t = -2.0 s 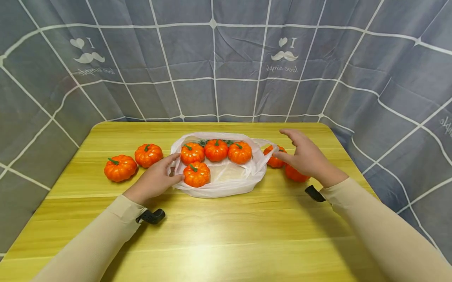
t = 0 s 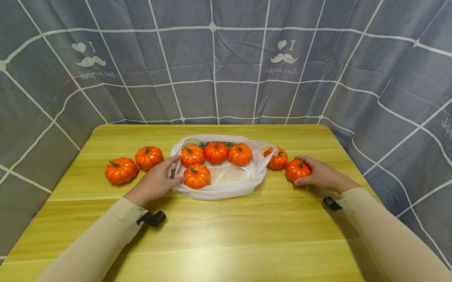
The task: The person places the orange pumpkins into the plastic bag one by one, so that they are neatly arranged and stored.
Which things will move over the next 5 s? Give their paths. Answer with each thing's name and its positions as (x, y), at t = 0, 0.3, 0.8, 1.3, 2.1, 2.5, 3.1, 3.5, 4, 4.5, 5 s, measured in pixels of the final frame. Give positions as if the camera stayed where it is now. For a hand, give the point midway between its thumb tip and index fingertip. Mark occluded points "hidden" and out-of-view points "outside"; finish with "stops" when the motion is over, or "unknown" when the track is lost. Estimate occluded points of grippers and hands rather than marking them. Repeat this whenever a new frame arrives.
small orange pumpkin: (298, 171) (298, 171) (298, 171) (304, 152) (255, 143) (235, 151) (223, 164) (222, 169) (222, 173) stops
right hand: (291, 170) (292, 170) (292, 169) (298, 150) (249, 142) (229, 150) (217, 163) (216, 169) stops

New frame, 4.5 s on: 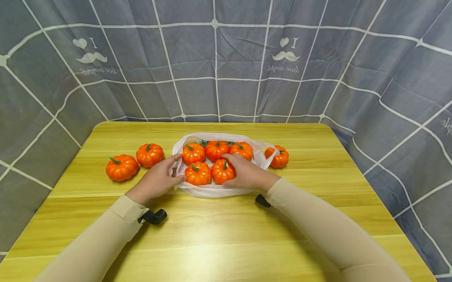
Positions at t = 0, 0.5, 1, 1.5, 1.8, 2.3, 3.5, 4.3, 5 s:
small orange pumpkin: (278, 157) (278, 157) (278, 157) (278, 157) (278, 157) (278, 157) (278, 156) (280, 156) (286, 129)
right hand: (220, 170) (219, 170) (218, 169) (220, 166) (232, 147) (278, 128) (274, 154) (278, 154) (285, 129)

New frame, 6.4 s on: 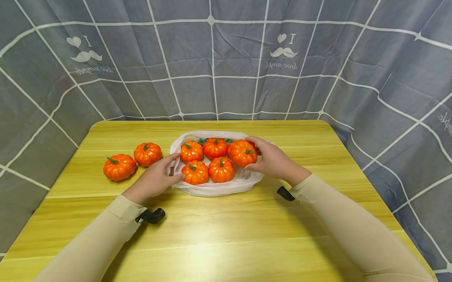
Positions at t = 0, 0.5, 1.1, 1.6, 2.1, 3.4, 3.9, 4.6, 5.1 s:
small orange pumpkin: (242, 154) (247, 162) (248, 166) (247, 169) stops
left hand: (179, 164) (180, 164) (180, 164) (181, 164) (180, 164) (179, 161) (179, 160) (176, 159) (169, 158)
right hand: (242, 154) (245, 161) (245, 166) (245, 168) (244, 169) (249, 153) (258, 155) (261, 151) (262, 151)

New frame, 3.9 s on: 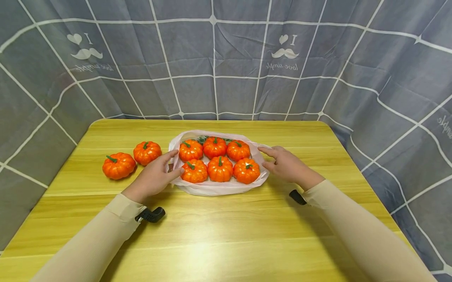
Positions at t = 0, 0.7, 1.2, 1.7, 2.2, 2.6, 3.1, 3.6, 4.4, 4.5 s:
left hand: (179, 159) (176, 158) (169, 157) (148, 153) (118, 152) (116, 156) (119, 159) stops

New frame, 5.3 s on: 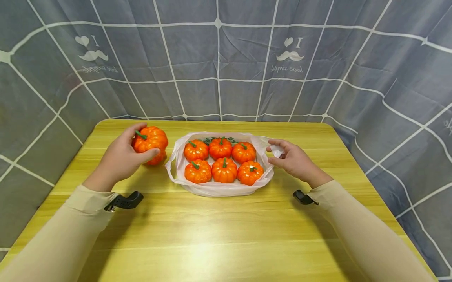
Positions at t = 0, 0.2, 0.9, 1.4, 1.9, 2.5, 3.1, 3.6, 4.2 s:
small orange pumpkin: (150, 142) (179, 142) (206, 150) (208, 150) stops
left hand: (150, 135) (179, 137) (208, 146) (210, 145) (211, 147) (211, 148) (210, 148) (190, 138) (152, 142)

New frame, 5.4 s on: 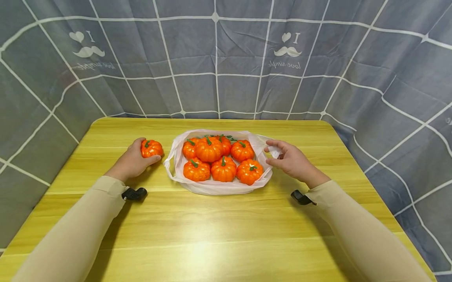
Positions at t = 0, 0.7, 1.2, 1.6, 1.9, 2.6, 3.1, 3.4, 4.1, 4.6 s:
small orange pumpkin: (152, 150) (152, 150) (152, 150) (152, 150) (152, 150) (167, 128) (230, 144) (242, 149) (242, 153) (242, 153)

